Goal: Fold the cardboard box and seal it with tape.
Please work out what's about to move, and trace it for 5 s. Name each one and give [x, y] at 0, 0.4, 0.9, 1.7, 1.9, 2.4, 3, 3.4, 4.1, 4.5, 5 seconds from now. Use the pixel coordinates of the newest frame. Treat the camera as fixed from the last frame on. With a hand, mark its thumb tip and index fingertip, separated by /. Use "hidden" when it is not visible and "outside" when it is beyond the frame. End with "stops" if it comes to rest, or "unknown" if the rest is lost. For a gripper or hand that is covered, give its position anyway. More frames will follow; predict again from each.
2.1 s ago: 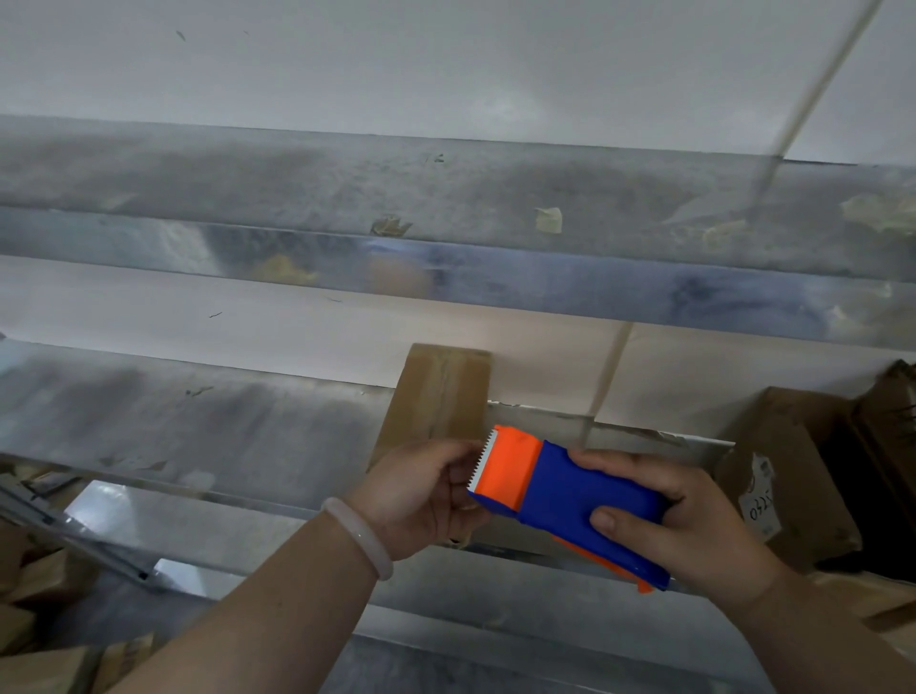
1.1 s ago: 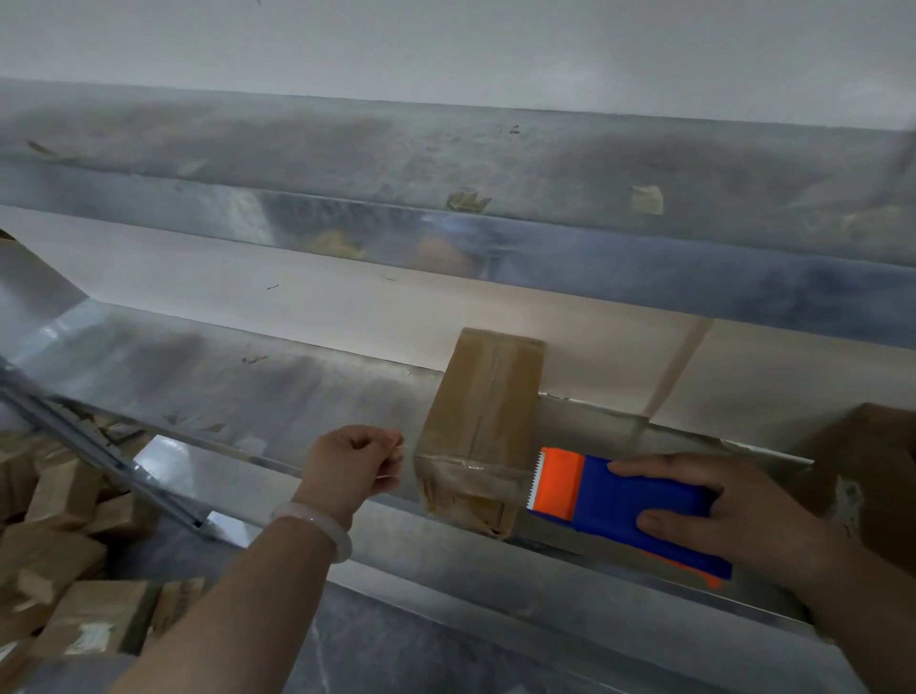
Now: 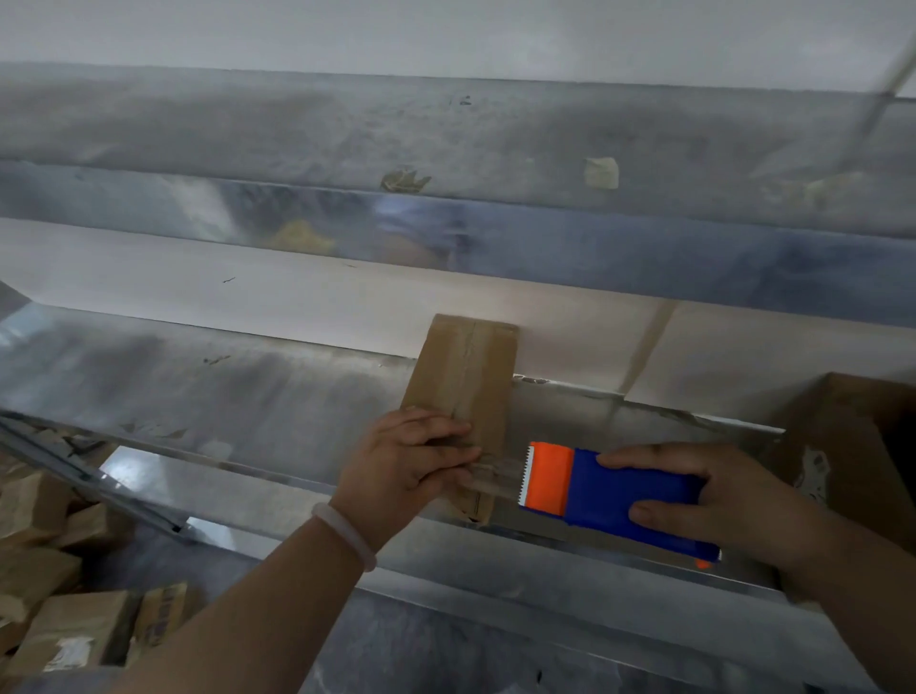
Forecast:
blue and orange tape dispenser: [615, 498] [593, 504] [599, 524] [618, 464] [606, 472] [584, 468] stops
brown cardboard box with long white label: [461, 412] [461, 412] [461, 412] [461, 412] [461, 412] [461, 412] [452, 406] [448, 409] [450, 405] [450, 404] [437, 408]
left hand: [468, 467]/[475, 449] [471, 469]/[477, 451] [471, 466]/[476, 449] [463, 469]/[474, 437] [455, 469]/[472, 442] [451, 465]/[466, 442] [435, 461]/[447, 419] [396, 438]/[413, 387] [404, 417]/[397, 379] [395, 419]/[400, 383] [383, 466]/[385, 409]
right hand: [638, 514]/[608, 459] [586, 513]/[561, 458] [576, 502]/[561, 479] [603, 522]/[595, 474] [567, 538]/[578, 497] [511, 439]/[501, 420] [467, 460]/[486, 411] [480, 459]/[499, 411] [495, 442]/[507, 414] [483, 444]/[506, 414] [475, 437]/[483, 415]

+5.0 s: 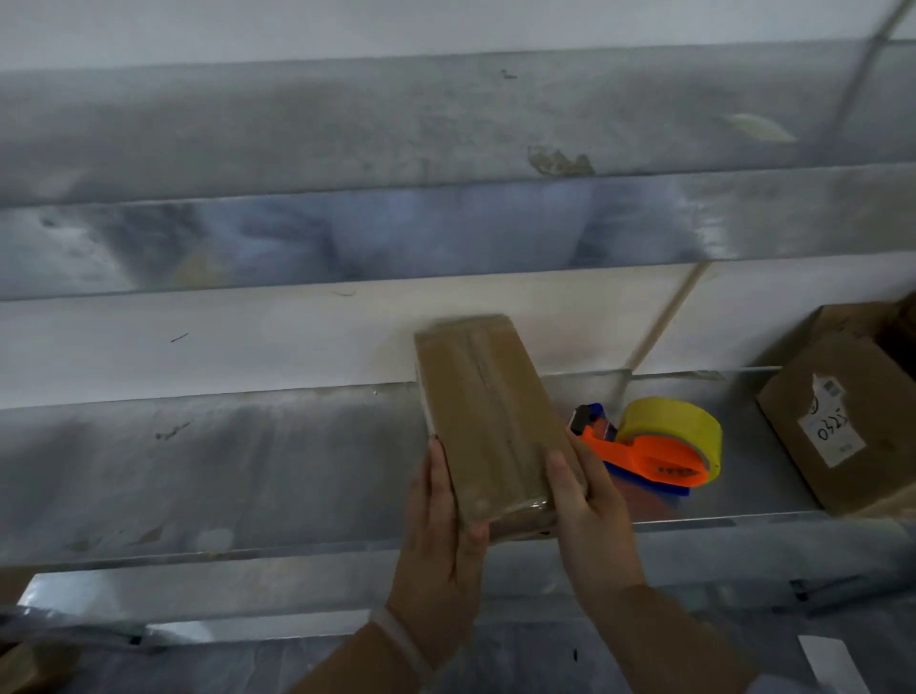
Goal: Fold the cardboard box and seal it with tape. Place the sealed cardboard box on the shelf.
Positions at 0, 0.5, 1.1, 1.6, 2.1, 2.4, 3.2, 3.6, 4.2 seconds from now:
brown cardboard box with long white label: [495, 426] [463, 470] [459, 468] [455, 466] [404, 474] [187, 529] outside outside outside
left hand: [475, 507]/[439, 441] [446, 464]/[439, 420] [414, 434]/[383, 385] [386, 435]/[358, 386] [308, 485]/[284, 452] [26, 613]/outside outside outside outside
right hand: [552, 447]/[549, 422] [529, 399]/[514, 378] [496, 429]/[519, 378] [517, 425]/[549, 386] [485, 416]/[492, 387] [299, 456]/[297, 413] outside outside outside

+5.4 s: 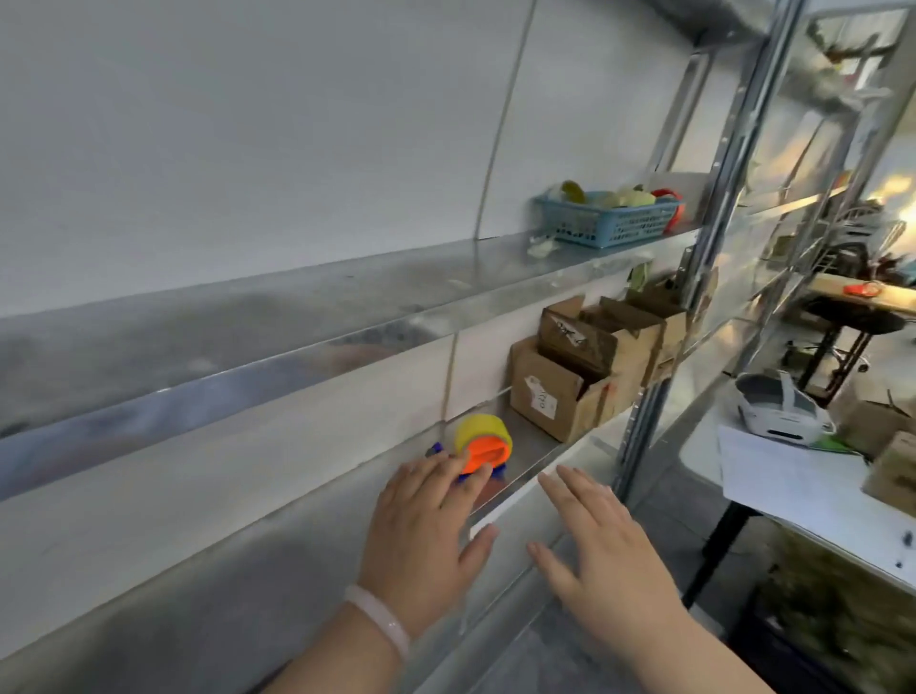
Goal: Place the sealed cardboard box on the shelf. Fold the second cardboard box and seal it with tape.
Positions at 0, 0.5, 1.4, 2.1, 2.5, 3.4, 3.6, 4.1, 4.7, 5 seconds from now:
blue and orange tape dispenser: [477, 448] [477, 448] [477, 448] [477, 448] [477, 448] [477, 448] [477, 448] [463, 467] [446, 439] [466, 415]
small cardboard box with torn 0325 label: [555, 391] [555, 391] [521, 398] [523, 405] [523, 409] [510, 427] [503, 426] [491, 437] [458, 470] [465, 468]
left hand: [492, 529]/[486, 473] [543, 417]/[539, 389] [512, 392]/[484, 361] [512, 388]/[507, 387] [511, 381]/[504, 393] [502, 393]/[497, 379] [505, 398]/[485, 385] [472, 436]/[457, 441] [473, 430]/[440, 423] [494, 412]/[458, 402]
right hand: [528, 539]/[540, 464] [561, 409]/[568, 370] [551, 397]/[531, 392] [553, 379]/[539, 369] [568, 398]/[567, 375] [539, 401]/[528, 384] [538, 405]/[523, 381] [530, 406]/[503, 389] [508, 427]/[475, 409] [507, 417]/[478, 389]

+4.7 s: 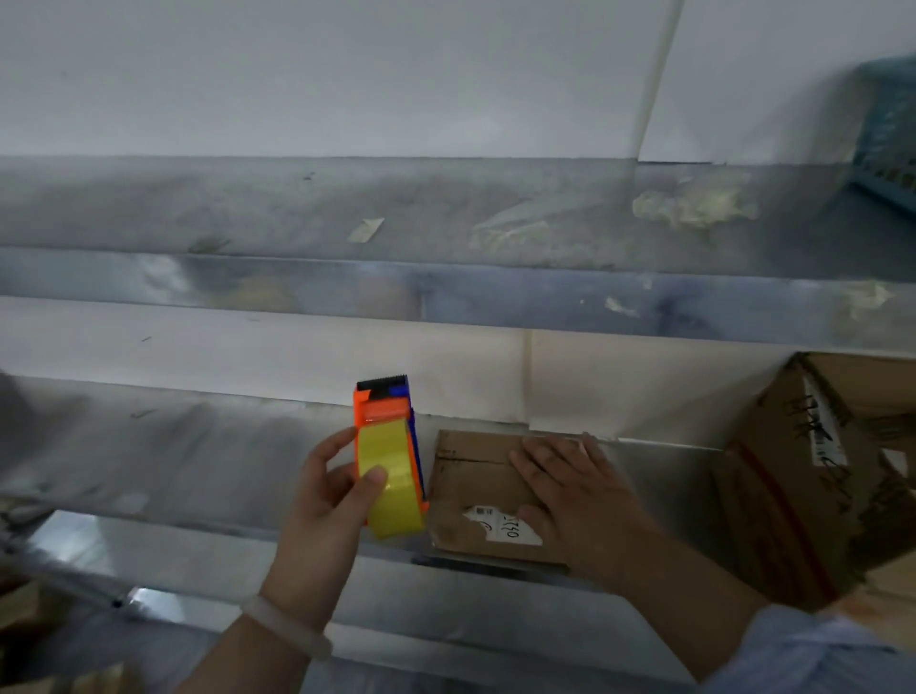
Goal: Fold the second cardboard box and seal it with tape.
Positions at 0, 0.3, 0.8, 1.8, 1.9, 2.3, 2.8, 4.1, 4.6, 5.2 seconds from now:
blue and orange tape dispenser: [389, 456] [410, 449] [540, 447] [537, 442] [536, 441] [529, 437] [536, 438] [527, 441] [527, 440] [541, 441]
small cardboard box with torn 0325 label: [504, 497] [505, 501] [516, 520] stops
left hand: [379, 474]/[364, 432] [383, 475]/[376, 423] [483, 463]/[501, 430] [471, 461]/[474, 470] [452, 439]/[467, 449] [457, 418]/[484, 432] [463, 445]/[473, 441] [429, 454]/[437, 455] [448, 426]/[447, 415] [454, 434]/[457, 421]
right hand: [520, 505]/[513, 444] [513, 491]/[517, 421] [584, 433]/[523, 433] [525, 418]/[515, 392] [525, 417]/[515, 392] [525, 420]/[509, 393] [533, 417]/[515, 391] [499, 423]/[490, 402] [495, 425]/[484, 405] [518, 428]/[503, 406]

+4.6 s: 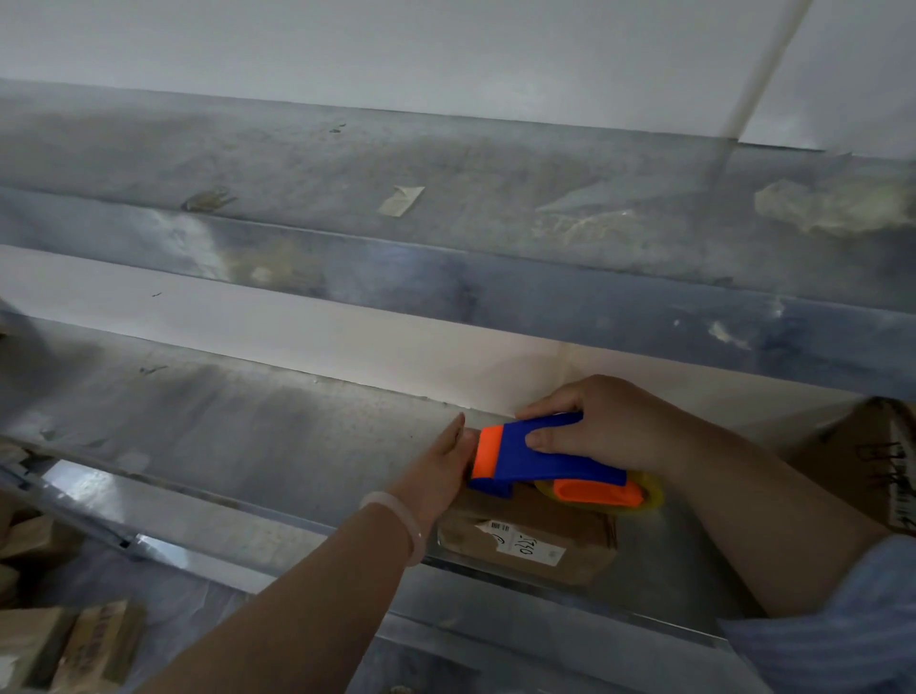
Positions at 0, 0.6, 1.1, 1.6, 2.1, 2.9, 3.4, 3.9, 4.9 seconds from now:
blue and orange tape dispenser: [563, 461] [580, 467] [660, 500] [651, 507] [647, 514] [710, 537] [678, 518] [673, 509] [622, 522]
small cardboard box with torn 0325 label: [527, 521] [527, 522] [528, 510] [476, 495] stops
left hand: [467, 423]/[466, 410] [472, 432]/[476, 417] [475, 435]/[481, 415] [424, 423]/[432, 400] [507, 496]/[525, 444] [505, 499]/[521, 448] [507, 498]/[521, 443] [508, 500]/[522, 442] [478, 467]/[483, 414]
right hand: [522, 433]/[511, 408] [549, 442]/[534, 413] [644, 479]/[618, 440] [638, 489]/[615, 451] [634, 490]/[607, 458] [663, 506]/[646, 492] [672, 482]/[652, 449] [679, 576]/[655, 513] [537, 488]/[563, 460]

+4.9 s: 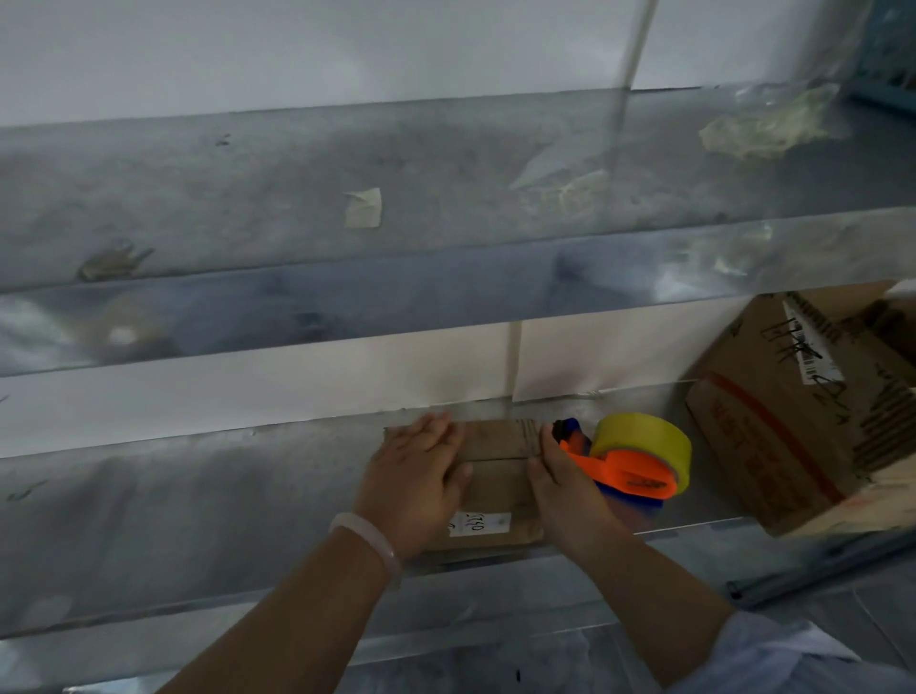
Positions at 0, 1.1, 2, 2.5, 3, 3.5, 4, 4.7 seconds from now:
blue and orange tape dispenser: [627, 461] [627, 461] [627, 461] [603, 469] [634, 473] [666, 454] [629, 488] [588, 513]
small cardboard box with torn 0325 label: [469, 485] [465, 486] [439, 469] stops
left hand: [470, 459]/[454, 406] [398, 444]/[404, 422] [456, 491]/[387, 432] [622, 465]/[637, 490] [628, 488]/[636, 480] [589, 505]/[612, 487] [478, 397]/[513, 427] [441, 476]/[449, 478]
right hand: [528, 457]/[539, 423] [516, 437]/[520, 423] [643, 415]/[641, 377] [624, 464]/[627, 455] [671, 476]/[634, 477] [740, 421]/[616, 429] [636, 475]/[604, 414] [608, 522]/[564, 470]

